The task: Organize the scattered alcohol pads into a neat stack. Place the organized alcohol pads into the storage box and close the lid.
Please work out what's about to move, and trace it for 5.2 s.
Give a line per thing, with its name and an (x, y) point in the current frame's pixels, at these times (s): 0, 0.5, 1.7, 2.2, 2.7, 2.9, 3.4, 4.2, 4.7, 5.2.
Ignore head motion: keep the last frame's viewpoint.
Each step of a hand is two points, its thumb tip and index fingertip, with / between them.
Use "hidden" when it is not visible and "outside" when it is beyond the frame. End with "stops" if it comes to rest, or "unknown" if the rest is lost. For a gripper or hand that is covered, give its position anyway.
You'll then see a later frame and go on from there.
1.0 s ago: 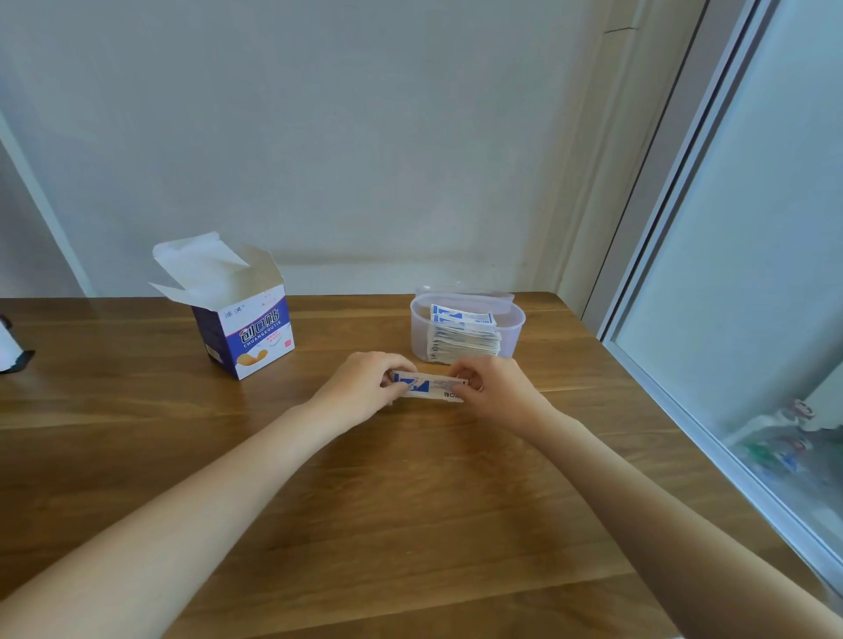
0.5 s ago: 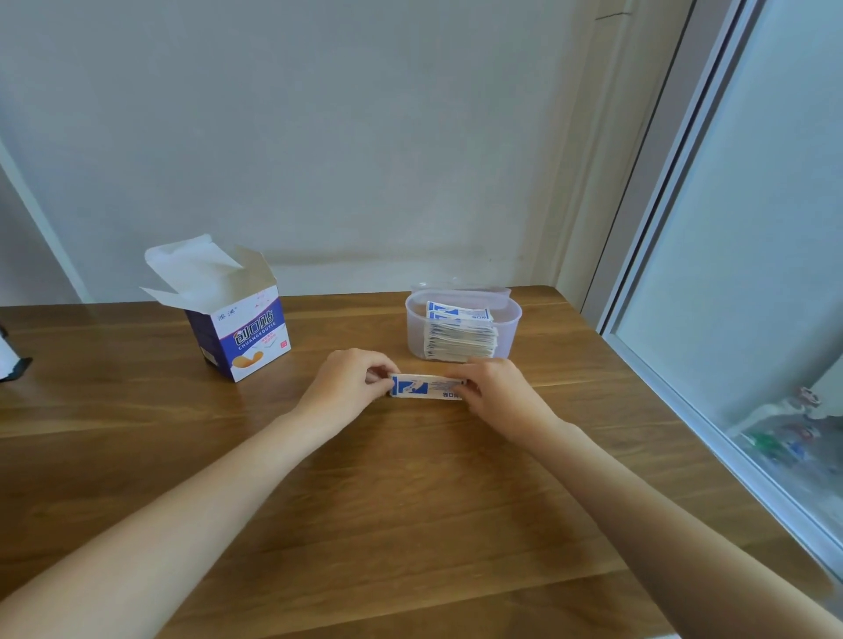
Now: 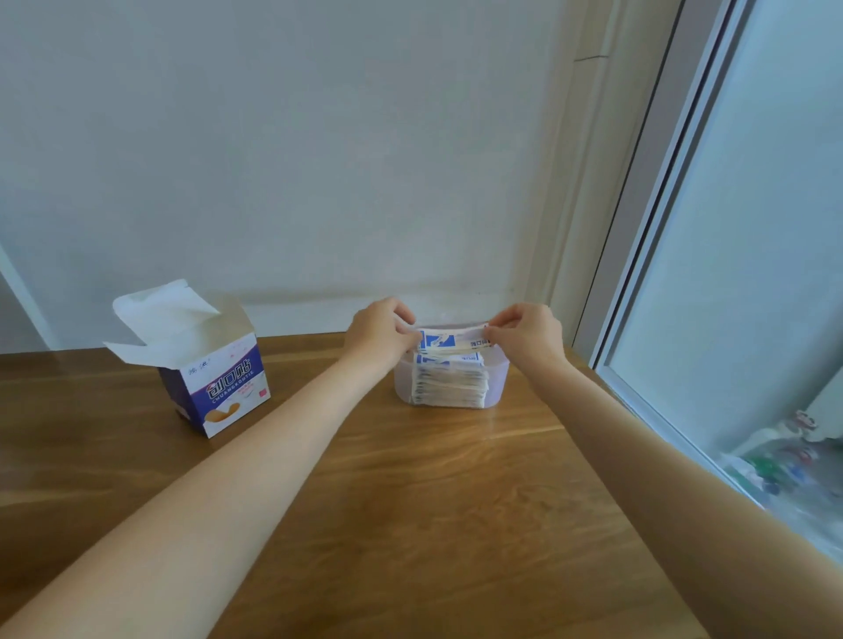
small stack of blue-and-white pads: (452, 339) (449, 358) (452, 356) (453, 356) (453, 356) (453, 355) (452, 357) (451, 357) (451, 357) hidden
clear storage box lid with pink handle: (450, 324) (450, 324) (450, 324) (450, 324) (450, 324) (450, 324) (450, 324) (450, 324) (451, 306) (445, 337)
left hand: (414, 335)/(415, 325) (418, 341)/(417, 344) (415, 342)/(422, 344) (409, 329)/(409, 344) (426, 307)/(410, 340) (431, 308)/(406, 349) (439, 314)/(412, 352) (395, 269)/(396, 306) (373, 272)/(384, 288) (416, 323)/(427, 341)
right hand: (488, 328)/(490, 324) (491, 345)/(485, 344) (501, 323)/(489, 325) (499, 338)/(496, 338) (503, 330)/(498, 335) (505, 339)/(500, 343) (484, 339)/(485, 354) (501, 277)/(509, 305) (513, 271)/(500, 283) (455, 371)/(442, 321)

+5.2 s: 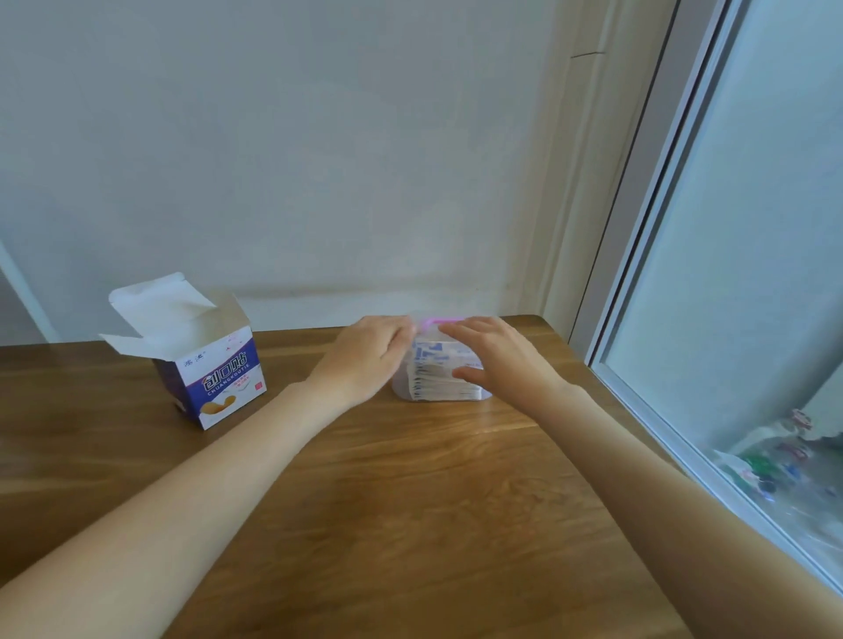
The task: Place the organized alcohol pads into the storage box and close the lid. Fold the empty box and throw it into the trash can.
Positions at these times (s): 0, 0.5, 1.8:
clear storage box lid with pink handle: (439, 332) (366, 315) hidden
left hand: (409, 318)/(420, 336) (355, 318)/(354, 310) unknown
right hand: (448, 366)/(436, 316) (397, 370)/(383, 324) unknown

